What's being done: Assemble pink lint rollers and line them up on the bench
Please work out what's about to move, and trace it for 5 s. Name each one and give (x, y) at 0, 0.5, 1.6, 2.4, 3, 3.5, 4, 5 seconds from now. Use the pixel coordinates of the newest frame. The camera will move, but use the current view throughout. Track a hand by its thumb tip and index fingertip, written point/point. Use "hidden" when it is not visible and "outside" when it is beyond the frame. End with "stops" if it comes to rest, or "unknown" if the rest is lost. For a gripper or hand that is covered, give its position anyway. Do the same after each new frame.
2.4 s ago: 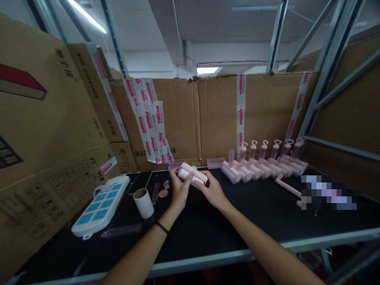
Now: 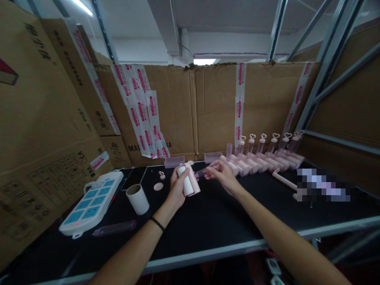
pink lint roller head with white roll: (189, 180) (188, 179) (187, 179) (187, 180) (187, 180) (188, 180) (206, 195) (191, 200)
translucent pink handle tube: (205, 172) (207, 172) (206, 173) (209, 173) (208, 174) (208, 174) (201, 175) (185, 175)
left hand: (190, 169)/(186, 166) (192, 170)/(185, 164) (190, 168)/(185, 164) (191, 168)/(188, 166) (190, 168)/(188, 166) (191, 168)/(186, 166) (207, 184)/(204, 180) (186, 170)/(188, 174)
right hand: (209, 169)/(212, 168) (210, 167)/(212, 171) (210, 170)/(214, 170) (209, 176)/(213, 173) (207, 177)/(211, 174) (206, 173)/(211, 170) (204, 170)/(203, 168) unknown

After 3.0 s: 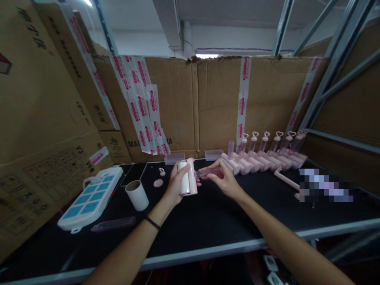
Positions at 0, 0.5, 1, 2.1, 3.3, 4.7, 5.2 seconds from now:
pink lint roller head with white roll: (187, 177) (188, 178) (206, 193) (192, 198) (185, 210) (196, 191) (197, 188)
translucent pink handle tube: (208, 172) (208, 172) (201, 173) (183, 173) hidden (191, 173) (197, 168)
pink cap with heart loop: (161, 172) (161, 172) (161, 172) hidden (196, 168) (189, 159) (198, 153)
left hand: (191, 165)/(188, 163) (192, 165)/(186, 163) (207, 181)/(204, 178) (187, 167)/(188, 171) (199, 173)/(199, 175) (192, 167)/(192, 168) (194, 169)/(195, 166)
right hand: (208, 175)/(212, 171) (207, 170)/(212, 168) (205, 167)/(204, 165) unknown

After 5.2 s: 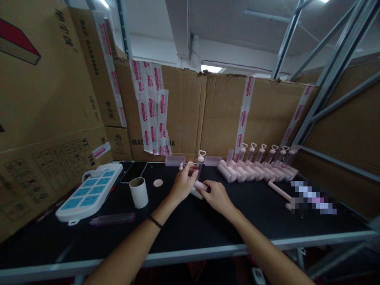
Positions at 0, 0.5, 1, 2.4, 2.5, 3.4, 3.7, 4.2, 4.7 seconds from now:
pink lint roller head with white roll: (198, 190) (207, 172) (218, 163) (200, 185) (200, 186) (217, 168) stops
translucent pink handle tube: (199, 170) (219, 160) (235, 156) (205, 167) (203, 170) (221, 156) stops
pink cap with heart loop: (201, 157) (228, 148) (247, 148) (208, 153) (206, 156) (222, 146) stops
translucent pink roller cover: (175, 161) (178, 159) (188, 154) (199, 193) (199, 193) (214, 171) (214, 171) stops
left hand: (197, 171)/(198, 168) (179, 164)/(180, 159) (184, 158)/(185, 158) (191, 172)/(195, 173) (193, 174)/(195, 172) (184, 175)/(187, 170) (178, 178)/(177, 172) (190, 187)/(197, 183) (187, 185)/(196, 176)
right hand: (201, 190)/(200, 188) (214, 175)/(213, 174) (226, 169)/(224, 169) (209, 185)/(207, 178) (209, 186)/(206, 180) (217, 172)/(221, 167) (218, 172)/(222, 166) (201, 193)/(198, 181) (191, 197)/(189, 190)

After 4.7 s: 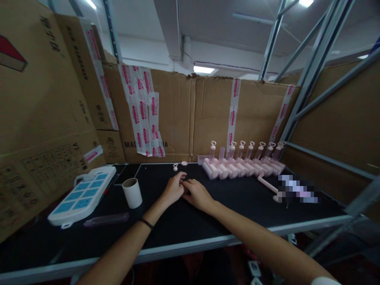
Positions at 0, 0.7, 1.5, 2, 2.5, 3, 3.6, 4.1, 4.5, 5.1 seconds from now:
round pink end cap: hidden (188, 189) (184, 176) (180, 178) (180, 182) (181, 185) (180, 185) (173, 175) hidden hidden
white adhesive paper roll: (132, 193) (132, 192) (182, 183) (179, 184) (180, 187) (177, 199) (176, 199) (174, 190) (161, 178) (169, 175)
round pink end cap: (184, 163) (184, 163) (184, 163) (184, 163) (184, 163) (184, 163) (184, 163) (184, 163) (183, 164) (188, 182)
left hand: (180, 185)/(188, 175) (144, 186)/(119, 178) (189, 184)/(185, 172) (186, 186)/(185, 177) (189, 188)/(189, 182) (190, 193)/(188, 194) (188, 193)/(187, 194) (178, 176)/(180, 175) (155, 171)/(153, 171) (165, 172)/(159, 168)
right hand: (183, 195)/(181, 189) (187, 192)/(187, 187) (189, 179)/(185, 178) (186, 185)/(183, 184) (187, 186)/(187, 188) (186, 189)/(183, 181) (187, 189)/(182, 182) (187, 178)/(183, 165) (183, 169)/(182, 169) (188, 185)/(189, 179)

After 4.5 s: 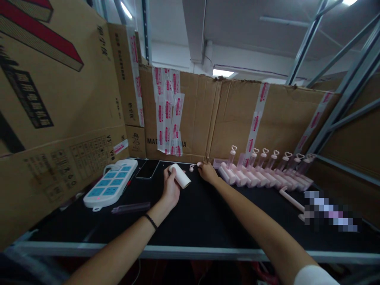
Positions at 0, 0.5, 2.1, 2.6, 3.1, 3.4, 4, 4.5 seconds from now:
white adhesive paper roll: (180, 176) (189, 174) (194, 174) (182, 178) (185, 179) (185, 180) (188, 182) (189, 182)
round pink end cap: (199, 165) (205, 182) (207, 176) hidden hidden hidden hidden hidden
pink U-shaped roller frame: (292, 200) (292, 200) (292, 200) (292, 200) (294, 188) (294, 182) (204, 180) (197, 181)
left hand: (176, 168)/(174, 167) (186, 170)/(180, 165) (192, 172)/(186, 167) (182, 169)/(181, 166) (185, 170)/(185, 167) (185, 170)/(185, 168) (188, 173)/(186, 171) (188, 174)/(188, 172)
right hand: (200, 169)/(198, 169) (206, 186)/(207, 180) (206, 179)/(206, 177) (211, 181)/(210, 184) unknown

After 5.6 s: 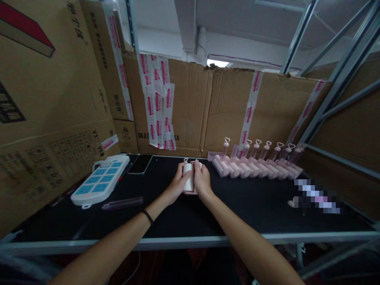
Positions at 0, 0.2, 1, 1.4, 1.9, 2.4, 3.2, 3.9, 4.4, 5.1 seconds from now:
white adhesive paper roll: (188, 177) (188, 177) (189, 178) (190, 178) (190, 179) (188, 179) (185, 174) (193, 166) (191, 167) (194, 181)
pink U-shaped roller frame: (195, 177) (195, 177) (196, 178) (197, 179) (193, 180) (191, 179) (190, 174) (191, 174) (188, 175) (194, 191)
left hand: (192, 171)/(190, 166) (192, 172)/(190, 166) (194, 172)/(191, 167) (194, 173)/(192, 165) (193, 173)/(191, 161) (192, 172)/(189, 161) (187, 169)/(186, 161) (187, 167)/(186, 161) (186, 166)/(186, 162) (201, 188)/(202, 178)
right hand: (197, 161)/(192, 165) (197, 162)/(193, 165) (197, 161)/(193, 165) (198, 161)/(195, 168) (196, 163)/(193, 169) (193, 162)/(190, 168) (196, 163)/(193, 159) (206, 167)/(206, 166) (203, 169)/(204, 168) (198, 163)/(198, 162)

